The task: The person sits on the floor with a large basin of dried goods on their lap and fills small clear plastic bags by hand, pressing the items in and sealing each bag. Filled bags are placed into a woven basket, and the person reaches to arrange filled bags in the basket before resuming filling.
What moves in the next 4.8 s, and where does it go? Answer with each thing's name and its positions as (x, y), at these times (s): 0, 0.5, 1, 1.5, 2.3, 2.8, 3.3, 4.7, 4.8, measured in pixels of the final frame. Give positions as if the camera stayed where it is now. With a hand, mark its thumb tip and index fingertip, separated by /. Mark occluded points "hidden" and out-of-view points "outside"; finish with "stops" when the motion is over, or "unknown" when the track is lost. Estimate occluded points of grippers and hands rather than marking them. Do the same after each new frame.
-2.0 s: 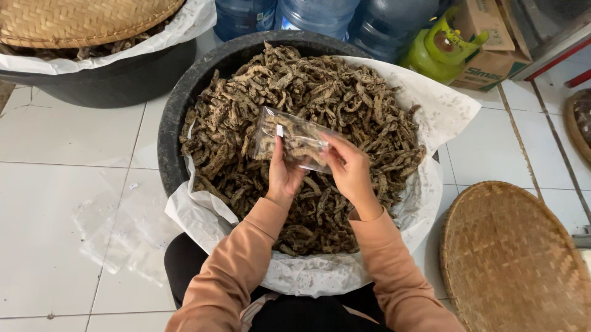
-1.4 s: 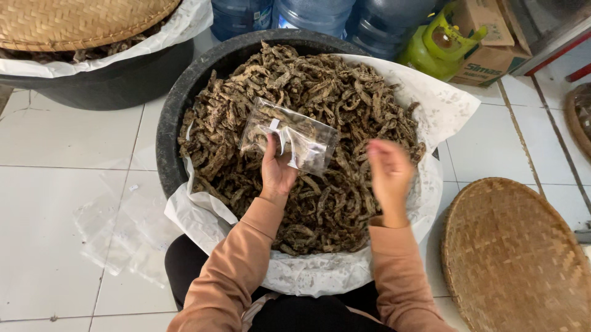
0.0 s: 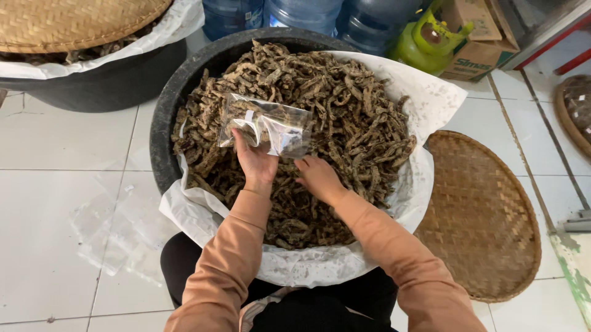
small clear plastic bag: (265, 126) (277, 129) (281, 129) (382, 145) (450, 264) stops
small clear plastic bag: hidden hidden hidden hidden hidden (115, 203) (127, 157) (273, 94) (268, 100)
left hand: (233, 131)/(249, 119) (237, 134)/(261, 118) (272, 130)/(278, 123) (406, 182)/(407, 166) (162, 206)/(96, 219) (130, 184)/(93, 204) (119, 161)/(110, 162) (274, 107)/(264, 100) (284, 113)/(272, 102)
right hand: (302, 180)/(298, 166) (325, 151)/(327, 141) (295, 166)/(297, 154) (395, 179)/(409, 156) (448, 271)/(475, 273) unknown

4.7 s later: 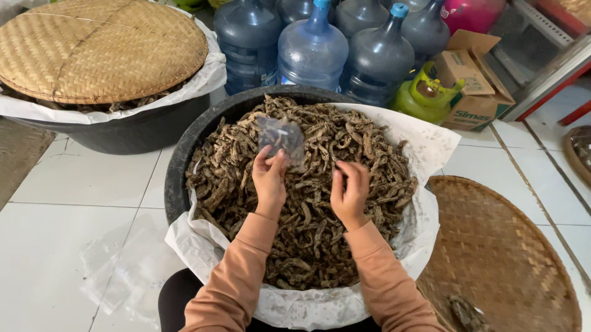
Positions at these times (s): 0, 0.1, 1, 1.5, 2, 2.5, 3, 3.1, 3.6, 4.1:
small clear plastic bag: (280, 140) (275, 144) (328, 181) (258, 159) (293, 170) (301, 165) (302, 170) (299, 166) (282, 150) (284, 152)
handful of dried brown strips: hidden hidden hidden hidden (329, 185) (395, 119) (339, 126) (334, 129) hidden hidden
left hand: (280, 151)/(272, 145) (289, 156)/(279, 146) (334, 191)/(315, 165) (220, 152)/(219, 148) (255, 162)/(277, 164) (262, 163)/(276, 169) (256, 163)/(284, 157) (256, 168)/(278, 169) (237, 167)/(268, 151) (235, 167)/(266, 154)
right hand: (335, 171)/(337, 163) (314, 181)/(310, 172) (305, 173)/(308, 150) (311, 207)/(321, 171) (318, 202)/(318, 182) (392, 118)/(409, 119) (331, 130)/(344, 134) (330, 134)/(339, 135) (351, 137)/(346, 135) (323, 266)/(305, 224)

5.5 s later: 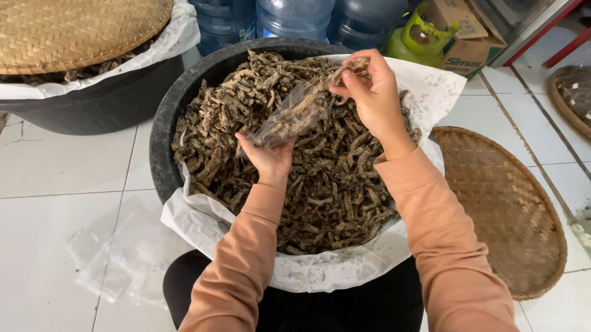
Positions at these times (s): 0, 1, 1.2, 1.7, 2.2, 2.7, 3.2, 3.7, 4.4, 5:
small clear plastic bag: (290, 116) (280, 128) (277, 122) (280, 125) (287, 128) (286, 134) (292, 130) (295, 124) (297, 128) (298, 136)
left hand: (234, 135)/(267, 119) (243, 118)/(256, 115) (241, 115)/(260, 108) (261, 117)/(268, 112) (276, 126)/(285, 120) (252, 128)/(265, 120) (253, 131)/(263, 117) (278, 121)/(287, 116) (289, 127)/(297, 124) (270, 127)/(281, 122)
right hand: (339, 76)/(339, 67) (314, 141)/(315, 133) (298, 145)/(296, 116) (319, 140)/(320, 133) (298, 167)/(294, 127) (308, 157)/(310, 143) (326, 148)/(326, 145) (316, 142)/(310, 135) (328, 141)/(332, 137) (324, 138)/(324, 131)

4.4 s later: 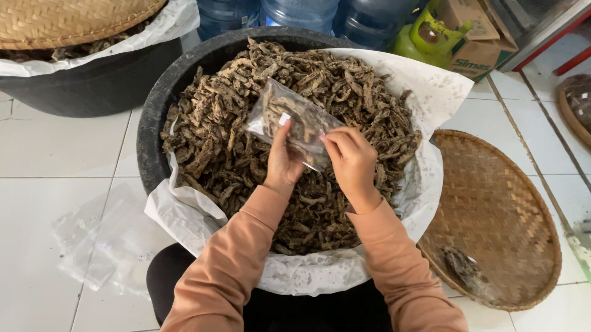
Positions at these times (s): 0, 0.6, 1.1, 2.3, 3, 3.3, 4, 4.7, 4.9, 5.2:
small clear plastic bag: (294, 124) (294, 132) (269, 124) (290, 131) (274, 121) (276, 123) (264, 114) (290, 126) (300, 130) (333, 128)
left hand: (287, 122)/(295, 118) (267, 120)/(279, 116) (238, 117)/(249, 112) (260, 128)/(274, 120) (239, 119)/(252, 109) (243, 121)/(257, 110) (226, 122)/(243, 110) (260, 121)/(277, 112) (277, 127)/(298, 121) (320, 141)/(338, 135)
right hand: (324, 139)/(329, 135) (320, 135)/(321, 128) (310, 157)/(315, 140) (330, 130)/(328, 118) (311, 157)/(313, 161) (330, 131)/(337, 125) (289, 190)/(278, 174) (326, 139)/(327, 133) (316, 154)/(317, 136) (344, 170)/(357, 139)

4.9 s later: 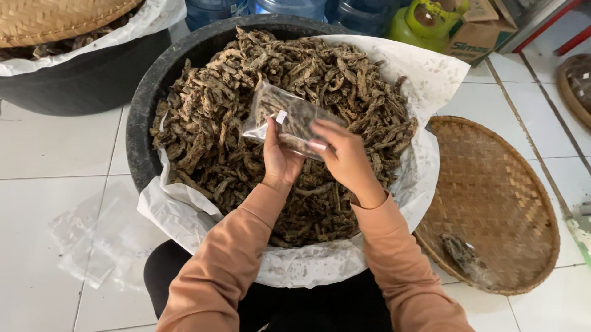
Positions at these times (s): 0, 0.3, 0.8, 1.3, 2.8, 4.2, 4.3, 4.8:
small clear plastic bag: (292, 121) (332, 117) (459, 232) (462, 253) (450, 266) stops
small clear plastic bag: hidden hidden hidden (116, 217) (263, 132) (257, 122) (271, 127) (296, 138)
left hand: (270, 118)/(291, 112) (313, 131)/(332, 125) (114, 176)/(62, 177) (147, 209)/(121, 208) (291, 115)/(275, 119) (218, 105)/(210, 107) (230, 109)/(225, 112) (255, 118)/(259, 118)
right hand: (310, 145)/(310, 126) (338, 161)/(351, 127) (462, 239)/(473, 233) (496, 265)/(500, 267) (304, 146)/(296, 136) (353, 147)/(367, 128) (352, 152)/(371, 138) (344, 196)/(345, 157)

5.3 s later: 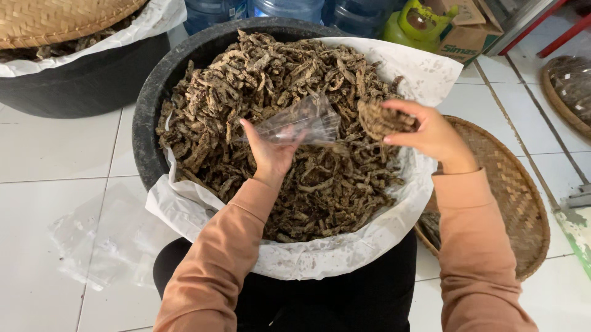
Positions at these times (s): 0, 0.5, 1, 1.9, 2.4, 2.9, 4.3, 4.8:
small clear plastic bag: (295, 124) (299, 126) (292, 112) (291, 107) (299, 110) (290, 103) (288, 110) (261, 107)
handful of dried brown strips: (383, 120) (356, 108) (350, 74) (351, 85) (333, 95) (313, 100) hidden hidden
dried brown strip: hidden hidden hidden hidden hidden hidden (319, 124) (305, 115)
left hand: (241, 121)/(264, 122) (244, 121)/(285, 117) (230, 125)/(271, 114) (220, 129)/(266, 117) (233, 121)/(270, 112) (237, 122)/(265, 109) (235, 124)/(259, 112) (249, 110)/(259, 95)
right hand: (388, 145)/(381, 111) (369, 119)/(345, 84) (366, 83)/(360, 59) (354, 105)/(353, 80) (337, 111)/(325, 73) (314, 111)/(319, 95) (327, 130)/(325, 113) (323, 125)/(317, 120)

